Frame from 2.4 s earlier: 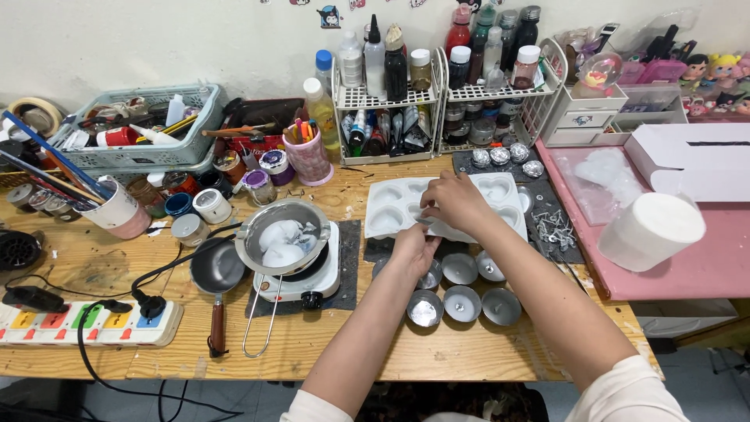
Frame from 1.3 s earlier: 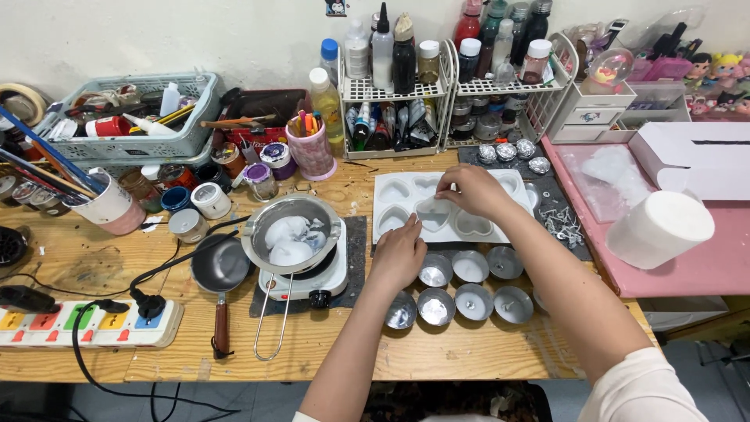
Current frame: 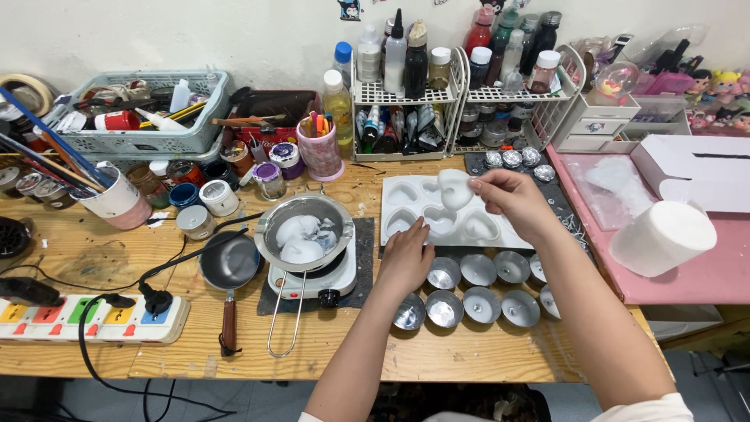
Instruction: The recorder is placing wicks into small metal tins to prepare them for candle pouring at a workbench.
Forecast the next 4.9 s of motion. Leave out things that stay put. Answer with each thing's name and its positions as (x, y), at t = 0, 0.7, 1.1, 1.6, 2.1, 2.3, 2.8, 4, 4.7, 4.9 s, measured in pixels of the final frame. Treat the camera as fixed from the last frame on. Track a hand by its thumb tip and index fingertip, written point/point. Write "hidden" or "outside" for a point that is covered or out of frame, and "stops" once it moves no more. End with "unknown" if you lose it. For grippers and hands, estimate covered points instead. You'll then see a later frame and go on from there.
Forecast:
white wax heart: (455, 189) (302, 225) stops
left hand: (431, 246)/(426, 226) (437, 251)/(428, 224) (442, 246)/(429, 228) (437, 281)/(437, 258) (333, 321)/(310, 316) (343, 311)/(320, 314) (343, 311)/(321, 316) stops
right hand: (476, 185)/(474, 189) (341, 227)/(332, 216) (433, 241)/(429, 231) (566, 263)/(524, 251) (570, 271)/(529, 260) (574, 273)/(531, 263) (579, 273)/(533, 263) (580, 270)/(542, 257) (567, 266)/(552, 278) (562, 269)/(547, 281)

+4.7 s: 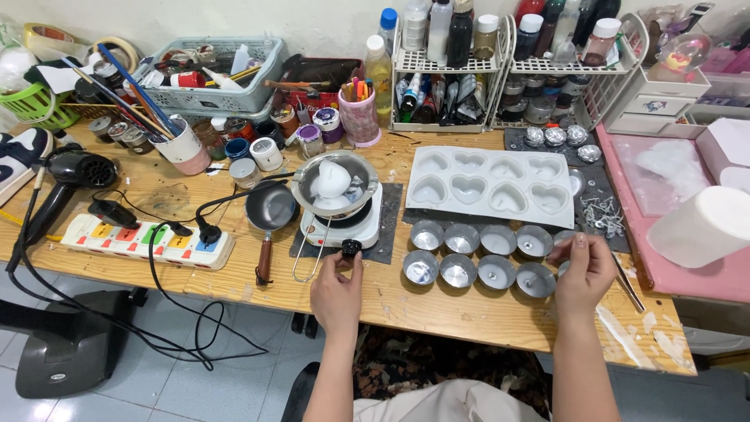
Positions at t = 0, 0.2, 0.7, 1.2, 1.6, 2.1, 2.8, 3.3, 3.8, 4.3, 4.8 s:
small round metal tin: (496, 272) (496, 272) (496, 272) (496, 274) (498, 266) (501, 259) (501, 257) (508, 245) (494, 208) (487, 205) (480, 204)
round white wax piece: (495, 274) (495, 274) (495, 274) (496, 276) (497, 269) (499, 263) (500, 261) (506, 248) (490, 215) (485, 210) (478, 206)
left hand: (361, 257)/(344, 260) (361, 258)/(344, 260) (463, 309)/(461, 308) (513, 213)/(505, 205) (500, 227)/(497, 220) (503, 252)/(497, 243) (500, 243)/(497, 236) (500, 224)/(502, 219) (497, 198)/(499, 201) (494, 189)/(495, 192) (509, 217)/(494, 188)
right hand: (582, 236)/(566, 248) (577, 239)/(561, 251) (512, 263)/(533, 257) (488, 292)/(523, 270) (492, 280)/(518, 252) (493, 271)/(521, 242) (496, 267)/(525, 243) (501, 258)/(534, 225) (505, 211)/(506, 185) (531, 204)/(533, 192) (612, 195)/(620, 192)

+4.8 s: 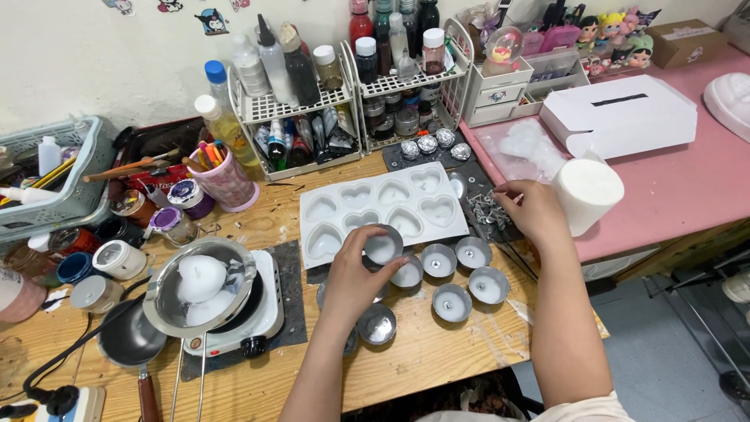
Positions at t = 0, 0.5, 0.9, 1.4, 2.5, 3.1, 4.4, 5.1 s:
small round metal tin: (381, 246) (377, 241) (370, 241) (366, 242) (359, 231) (376, 230) (374, 231) (357, 234)
metal spoon: (465, 204) (465, 204) (469, 204) (486, 152) (389, 221) (402, 239) (393, 239) (374, 226)
round white wax piece: (380, 249) (376, 244) (370, 244) (365, 247) (361, 241) hidden hidden hidden
left hand: (409, 262)/(385, 234) (402, 257)/(371, 217) (392, 252)/(361, 213) (394, 252)/(365, 220) (338, 224)/(359, 209) (374, 235)/(377, 213) (367, 234)/(374, 215) (338, 238)/(356, 210)
right hand: (494, 198)/(499, 192) (474, 220)/(488, 221) (477, 222)/(489, 222) (506, 172)/(505, 179) (434, 232)/(423, 224) (414, 246)/(410, 236) (412, 250)/(407, 232) (405, 229)/(400, 220)

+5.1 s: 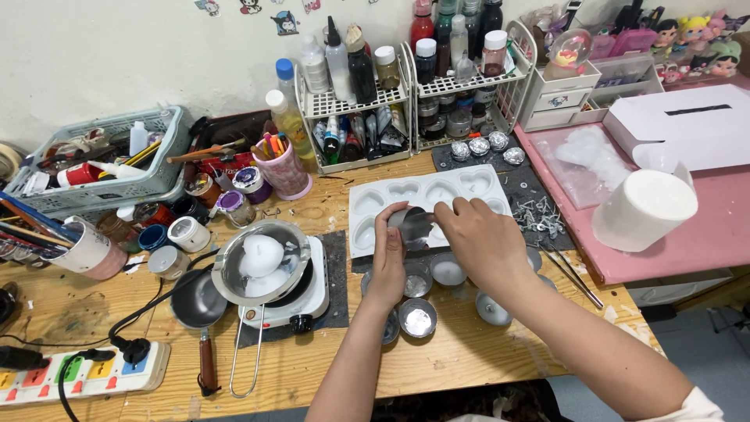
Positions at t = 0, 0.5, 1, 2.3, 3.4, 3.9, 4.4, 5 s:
small round metal tin: (407, 226) (386, 233) (386, 227) (396, 244) (399, 242) (395, 243) (395, 243) (402, 242)
metal spoon: (423, 220) (388, 233) (388, 228) (397, 241) (404, 236) (398, 241) (395, 242) (406, 238)
left hand: (390, 228)/(407, 203) (358, 226)/(382, 221) (359, 222)/(379, 215) (374, 228)/(396, 230) (376, 224)/(404, 225) (371, 227)/(397, 228) (378, 226)/(404, 231) (382, 226)/(405, 231)
right hand: (453, 225)/(449, 216) (419, 231)/(417, 219) (417, 226)/(414, 221) (424, 245)/(421, 240) (431, 239)/(437, 236) (424, 247)/(424, 243) (419, 251)/(420, 247) (400, 244)/(427, 261)

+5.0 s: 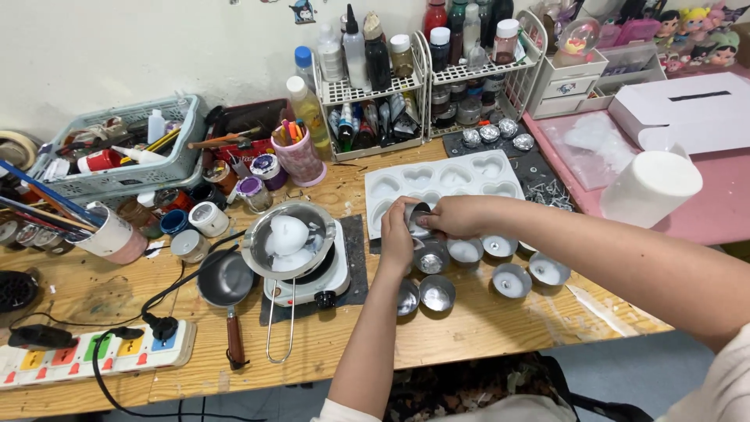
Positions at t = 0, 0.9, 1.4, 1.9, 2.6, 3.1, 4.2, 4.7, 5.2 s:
small round metal tin: (418, 219) (418, 218) (417, 219) (414, 220) (408, 212) (402, 220) (424, 229) (425, 223) (427, 223)
left hand: (399, 204)/(421, 209) (398, 204)/(418, 206) (398, 207)/(421, 209) (401, 205)/(419, 214) (389, 200)/(415, 196) (383, 211)/(402, 207) (411, 211)/(428, 213) (410, 208)/(428, 215) (406, 206)/(420, 211)
right hand: (417, 221)/(442, 238) (418, 221)/(451, 235) (421, 219)/(443, 218) (448, 219)/(452, 220) (448, 209)/(450, 208) (438, 218)/(436, 214) (449, 221)/(447, 220) (454, 231)/(454, 230) (425, 221)/(447, 242)

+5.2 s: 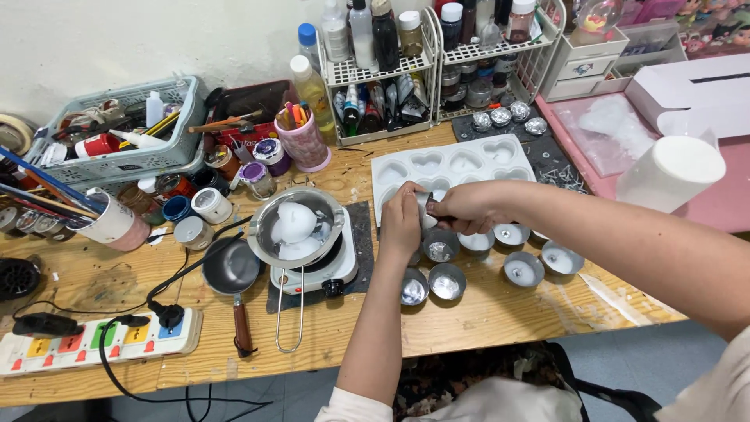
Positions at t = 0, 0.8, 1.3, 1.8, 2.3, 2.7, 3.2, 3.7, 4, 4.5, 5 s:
small round metal tin: (430, 209) (413, 207) (404, 207) (426, 212) (489, 275) (493, 276) (493, 276) (493, 276) (493, 276) hidden hidden
small round metal tin: (523, 270) (523, 270) (523, 270) (523, 270) (523, 270) (523, 270) (490, 248) (480, 267) (474, 265) (479, 274) (479, 279)
metal spoon: (434, 205) (308, 198) (320, 177) (452, 181) (483, 255) (500, 233) hidden hidden hidden hidden hidden
round white wax piece: (427, 211) (299, 221) (300, 222) (300, 222) (300, 222) (300, 222) hidden hidden hidden hidden hidden
small candle wick: hidden hidden hidden hidden hidden (438, 244) (440, 234) (442, 223) (444, 215) (472, 210) (471, 216)
left hand: (408, 190)/(422, 196) (394, 186)/(411, 191) (390, 181)/(413, 190) (407, 191)/(436, 190) (432, 188)/(439, 188) (446, 248)/(439, 240) (438, 252)/(433, 247) (447, 246)/(440, 240) (446, 221)/(441, 214) (469, 216)/(471, 205) (467, 221)/(470, 208)
right hand: (427, 207)/(449, 228) (294, 213)/(347, 205) (313, 191)/(346, 181) (452, 201)/(455, 188) (493, 265)/(493, 256) (497, 247)/(498, 240) (502, 234)/(491, 196) (482, 238)/(475, 203) (476, 238)/(470, 207) (472, 243)/(470, 210) (472, 246)/(471, 216)

